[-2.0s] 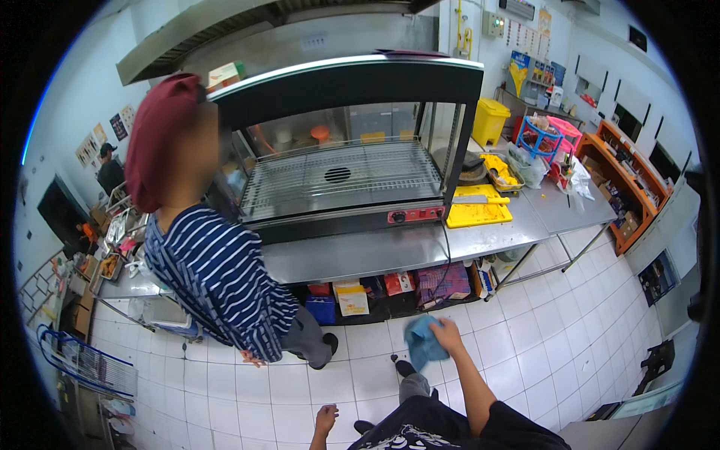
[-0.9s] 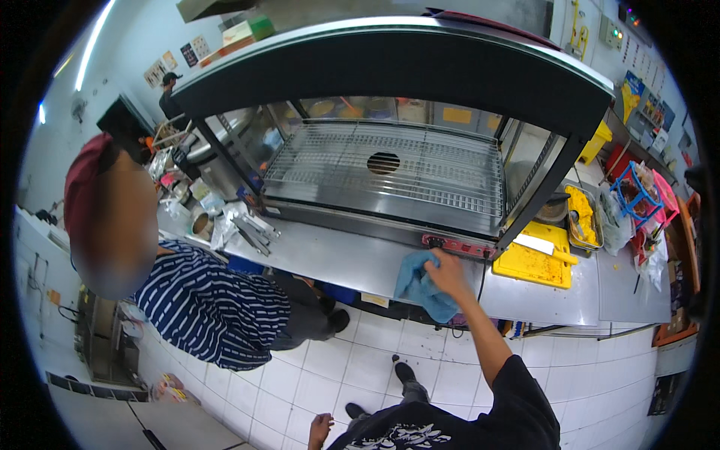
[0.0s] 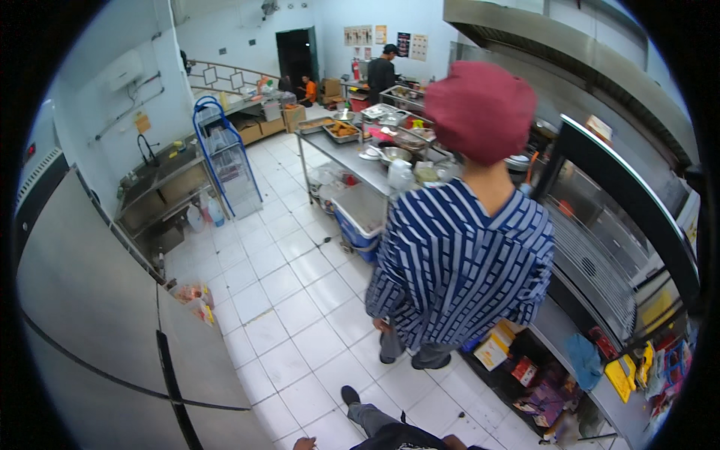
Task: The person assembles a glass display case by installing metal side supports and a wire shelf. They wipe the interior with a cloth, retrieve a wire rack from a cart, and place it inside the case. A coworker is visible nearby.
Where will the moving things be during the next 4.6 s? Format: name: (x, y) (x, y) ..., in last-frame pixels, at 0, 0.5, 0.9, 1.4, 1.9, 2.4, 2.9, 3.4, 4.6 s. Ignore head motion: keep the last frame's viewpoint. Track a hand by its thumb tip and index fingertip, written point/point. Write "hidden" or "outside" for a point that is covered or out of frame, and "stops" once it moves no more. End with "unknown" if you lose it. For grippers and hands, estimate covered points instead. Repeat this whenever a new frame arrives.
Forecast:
small wire shelf: (241, 189) (241, 189) (241, 189) (241, 189) (242, 190) (244, 205) (248, 204) (240, 213) (329, 259)
left hand: (315, 437)/(314, 441) (249, 392)/(257, 392) (238, 343)/(239, 349) (229, 219)/(231, 223) (238, 161)/(240, 161) (235, 173)/(234, 172) (239, 183)/(241, 180) (240, 187)/(242, 190) (317, 211)/(319, 224)
right hand: (436, 444)/(438, 445) (278, 315)/(282, 319) (319, 314)/(326, 314) (291, 259)/(294, 262) (279, 226)/(281, 232) (249, 220)/(250, 227) (234, 229)/(235, 233) (236, 225)/(236, 230) (255, 326)/(253, 330)

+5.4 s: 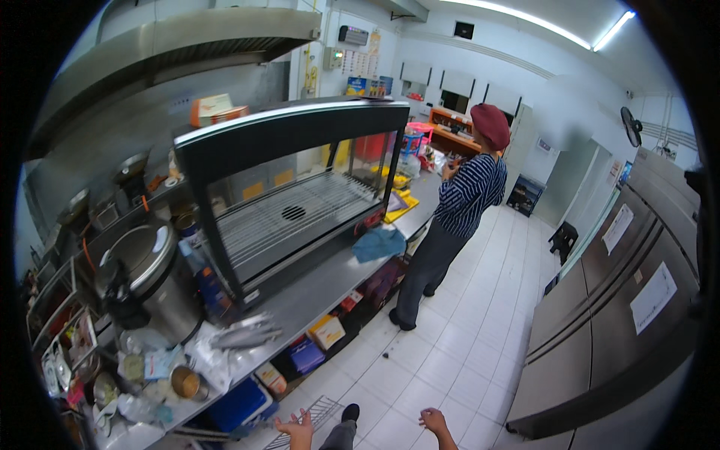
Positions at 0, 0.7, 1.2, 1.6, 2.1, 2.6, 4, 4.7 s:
blue cleaning cloth: (379, 243) (379, 243) (372, 250) (426, 238) (443, 243) (439, 268) (427, 274) (397, 286)
small wire shelf: (306, 422) (337, 342) (368, 306) (383, 278) (386, 279) (385, 281) (382, 285) (384, 289)
left hand: (270, 417)/(286, 415) (300, 366)/(309, 366) (340, 334)/(346, 336) (370, 302)/(380, 309) (377, 304)/(387, 312) (377, 304)/(386, 314) (365, 309)/(376, 319) (360, 314)/(375, 321)
right hand: (422, 413)/(421, 414) (399, 273)/(398, 273) (380, 252)/(380, 247) (443, 236)/(435, 238) (463, 234)/(450, 237) (451, 259)/(446, 265) (430, 284)/(429, 277) (397, 296)/(397, 294)

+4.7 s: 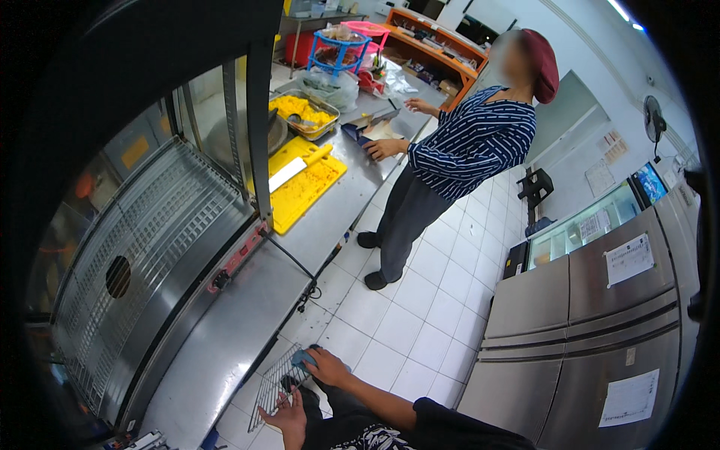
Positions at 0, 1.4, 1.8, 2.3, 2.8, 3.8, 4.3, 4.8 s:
blue cleaning cloth: (303, 359) (340, 379) (319, 375) (272, 446) (163, 419) stops
small wire shelf: (279, 385) (290, 384) (276, 391) outside outside outside outside outside
metal support rail: hidden hidden hidden hidden (149, 447) (147, 448) (101, 414) (115, 403)
left hand: (255, 404)/(279, 397) (286, 426)/(303, 415) (272, 417)/(286, 402) outside outside outside stops
right hand: (305, 363)/(306, 352) (339, 383)/(332, 377) (326, 389)/(310, 378) (270, 440)/(259, 428) (173, 442)/(162, 431) (147, 436)/(145, 432) (93, 379)/(93, 377) (94, 381)/(92, 379)

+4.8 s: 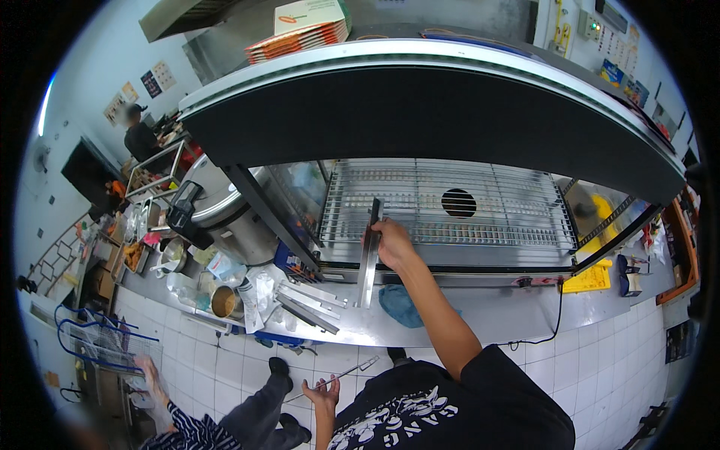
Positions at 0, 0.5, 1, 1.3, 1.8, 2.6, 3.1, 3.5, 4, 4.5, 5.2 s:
metal support rail: (369, 253) (367, 246) (342, 209) (325, 205) (323, 204) (321, 207) (322, 208) (324, 202) (324, 202) (323, 195) (319, 194)
right hand: (374, 225)/(373, 222) (370, 221)/(368, 218) (340, 187)/(343, 185) (325, 175)/(331, 175) (322, 167)/(323, 161) (317, 160)/(323, 150) (313, 162)/(320, 155) (341, 178)/(341, 188) (336, 229)/(334, 238) (317, 196)/(314, 206) (312, 191)/(312, 202)

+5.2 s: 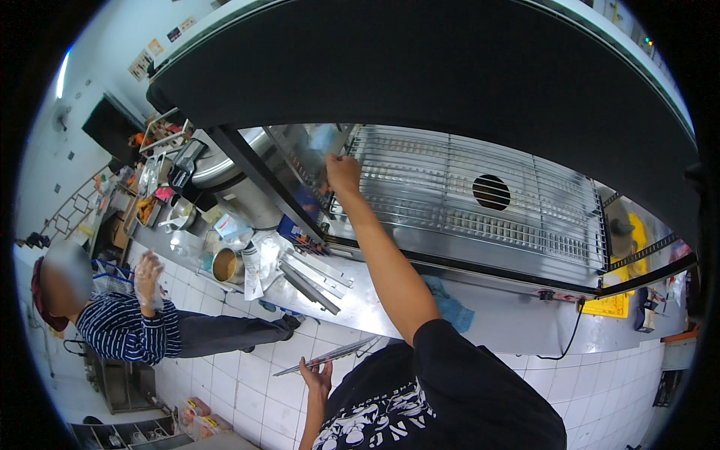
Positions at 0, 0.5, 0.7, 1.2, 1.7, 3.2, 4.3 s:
metal support rail: (309, 289) (309, 289) (309, 289) (309, 289) (309, 289) (306, 280) (356, 305)
right hand: (329, 156)/(327, 169) (326, 152)/(327, 166) (325, 152)/(326, 165) (322, 151)/(327, 162) (338, 187)/(341, 205) (331, 295)/(333, 293) (343, 281)/(345, 278)

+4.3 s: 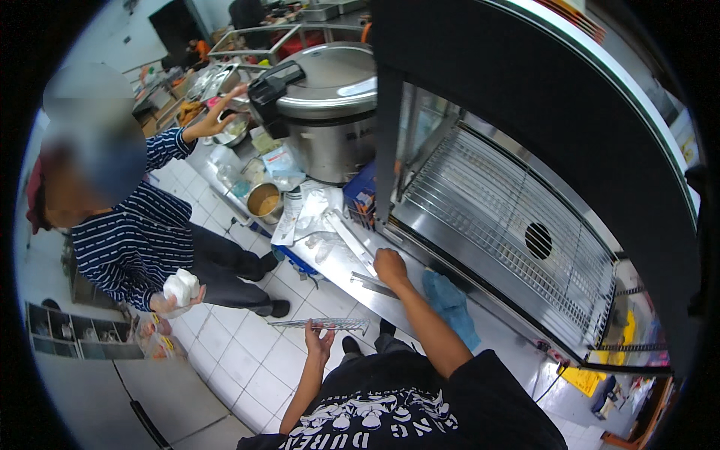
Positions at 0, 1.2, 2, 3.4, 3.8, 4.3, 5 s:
small wire shelf: (322, 325) (327, 348) (356, 374) (345, 356) (327, 350) (322, 353) (320, 344)
metal support rail: (353, 244) (389, 335) (433, 374) (257, 290) (362, 253) (363, 256) (354, 255)
left hand: (309, 320)/(317, 324) (329, 343)/(336, 347) (353, 376)/(361, 379) (341, 347)/(351, 347) (327, 344)/(337, 347) (320, 343)/(327, 348) (315, 343)/(325, 344)
right hand: (375, 261)/(377, 258) (400, 359)/(401, 359) (443, 391)/(443, 391) (276, 296)/(281, 297) (382, 272)/(387, 269) (385, 264)/(390, 259) (349, 279)/(349, 277)

